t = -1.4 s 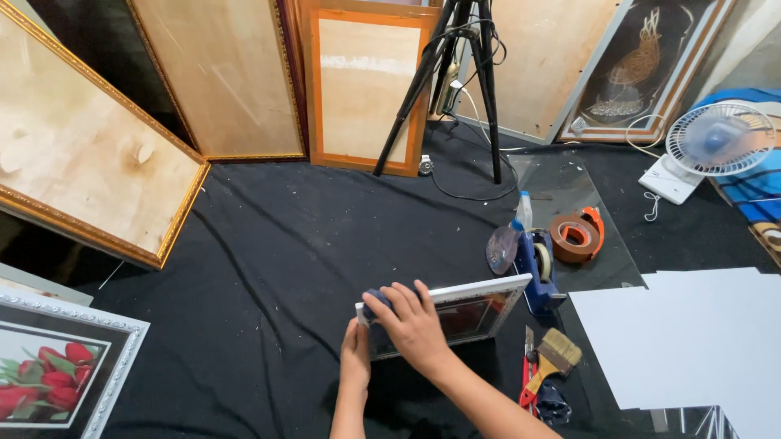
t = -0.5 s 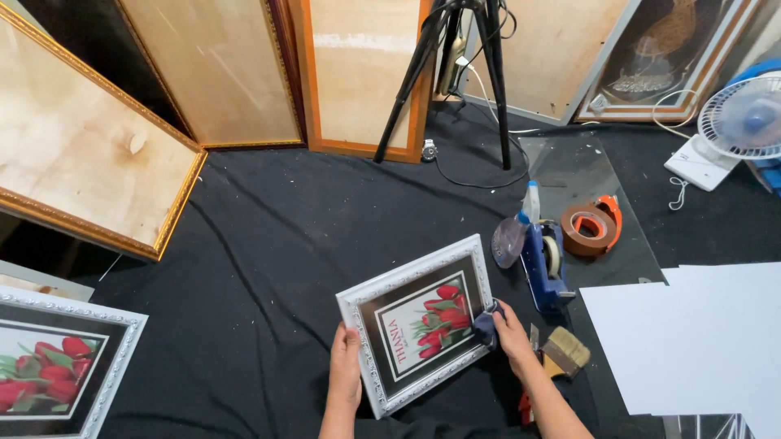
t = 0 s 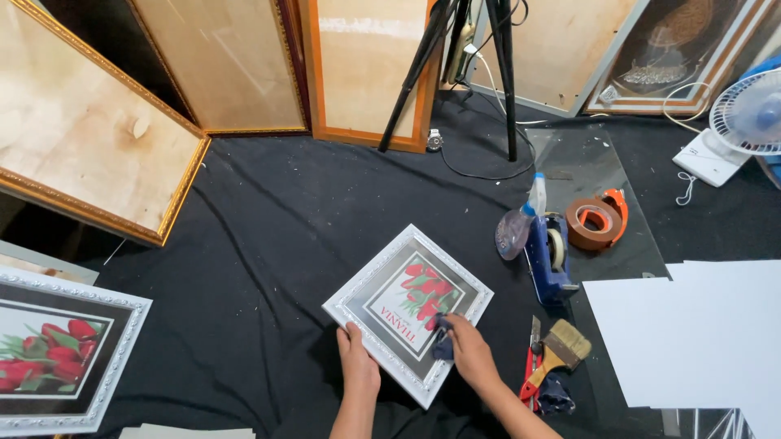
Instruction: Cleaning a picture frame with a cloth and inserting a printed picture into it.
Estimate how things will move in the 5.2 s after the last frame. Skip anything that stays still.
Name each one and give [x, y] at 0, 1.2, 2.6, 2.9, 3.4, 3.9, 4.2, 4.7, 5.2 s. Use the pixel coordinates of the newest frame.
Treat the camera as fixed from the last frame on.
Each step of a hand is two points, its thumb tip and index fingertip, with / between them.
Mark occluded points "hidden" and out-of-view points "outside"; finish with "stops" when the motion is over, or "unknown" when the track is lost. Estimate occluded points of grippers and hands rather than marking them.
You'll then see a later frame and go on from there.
small white picture frame with tulip print: [409, 313] [413, 314] [400, 318] [413, 329] [415, 324] [409, 319] [413, 315] stops
dark blue cleaning cloth: [442, 338] [430, 371] [427, 360] [480, 341] [409, 364] [473, 345] [414, 364] [455, 346] [464, 343]
left hand: [348, 324]/[356, 316] [335, 345]/[372, 318] [374, 335]/[386, 329] [384, 338]/[395, 337] [380, 341]/[375, 322] [368, 335]/[368, 319] [368, 329]/[368, 316] stops
right hand: [452, 332]/[444, 318] [437, 398]/[418, 372] [430, 379]/[419, 355] [489, 341]/[489, 327] [405, 393]/[401, 365] [476, 347]/[486, 333] [413, 396]/[403, 366] [462, 349]/[466, 327] [458, 355]/[467, 334]

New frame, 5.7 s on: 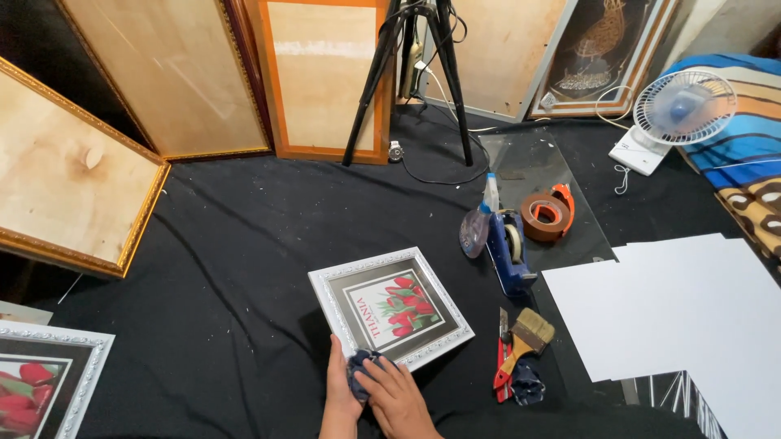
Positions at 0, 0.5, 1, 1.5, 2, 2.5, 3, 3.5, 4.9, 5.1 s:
dark blue cleaning cloth: [362, 371] [463, 326] [360, 368] [320, 280] [370, 259] [414, 258] [449, 320] [349, 348] [339, 278] [353, 281]
left hand: [334, 334]/[366, 334] [343, 333]/[350, 322] [312, 336]/[344, 309] [338, 326]/[336, 310] [344, 321]/[337, 305] [340, 315]/[334, 305] [336, 317]/[334, 304] [328, 326]/[339, 313] [336, 321]/[333, 317] [337, 322]/[336, 316]
right hand: [372, 397]/[357, 373] [468, 330]/[471, 317] [370, 393]/[356, 370] [322, 285]/[312, 269] [374, 252]/[369, 243] [418, 253]/[420, 243] [456, 316]/[455, 305] [346, 359]/[342, 334] [341, 284]/[337, 265] [358, 280]/[350, 261]

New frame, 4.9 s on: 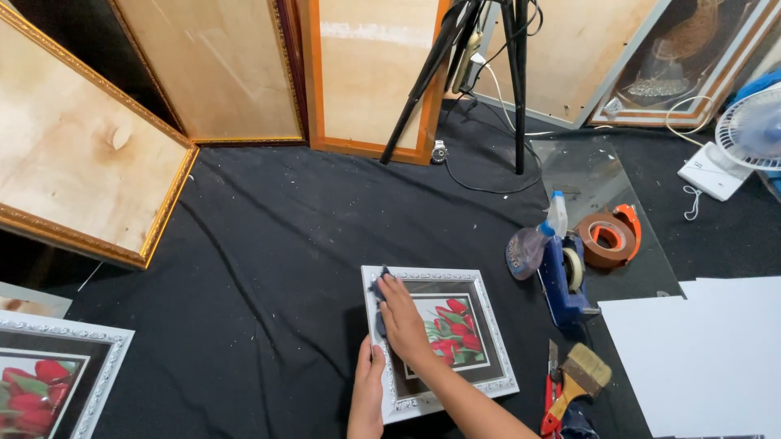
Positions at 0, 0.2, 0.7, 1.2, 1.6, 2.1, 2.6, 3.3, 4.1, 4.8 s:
dark blue cleaning cloth: [381, 296] [394, 299] [474, 306] [490, 380] [400, 404] [391, 319] [435, 289] [426, 321] [499, 352] [494, 349]
right hand: [382, 304]/[378, 281] [400, 300]/[392, 277] [475, 305]/[478, 288] [492, 380]/[497, 374] [403, 408]/[396, 394] [393, 317]/[389, 305] [440, 293]/[432, 281] [435, 340]/[424, 315] [493, 363]/[497, 343] [491, 356]/[491, 338]

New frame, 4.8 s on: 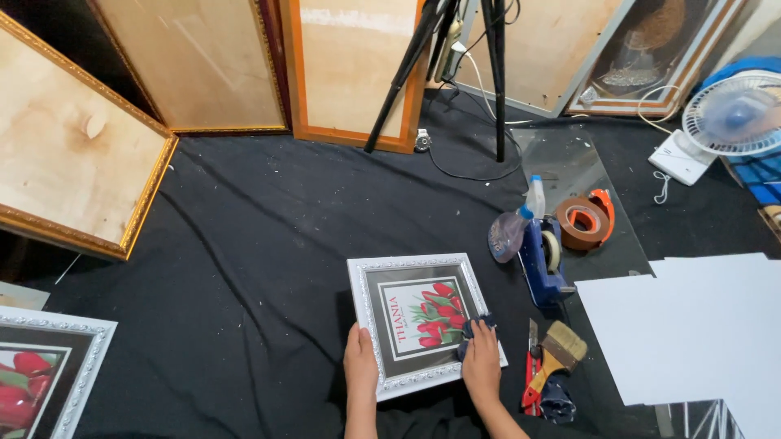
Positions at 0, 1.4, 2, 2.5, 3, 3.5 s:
dark blue cleaning cloth: [475, 332] [457, 330] [477, 345] [363, 296] [470, 291] [515, 311]
left hand: [361, 331]/[363, 321] [364, 332]/[366, 320] [371, 335]/[375, 325] [350, 328]/[367, 326] [365, 325]/[367, 318] [359, 335]/[345, 333]
right hand: [472, 339]/[472, 322] [446, 341]/[450, 322] [460, 355]/[462, 336] [360, 312]/[351, 291] [470, 300]/[472, 282] [530, 224]/[550, 210]

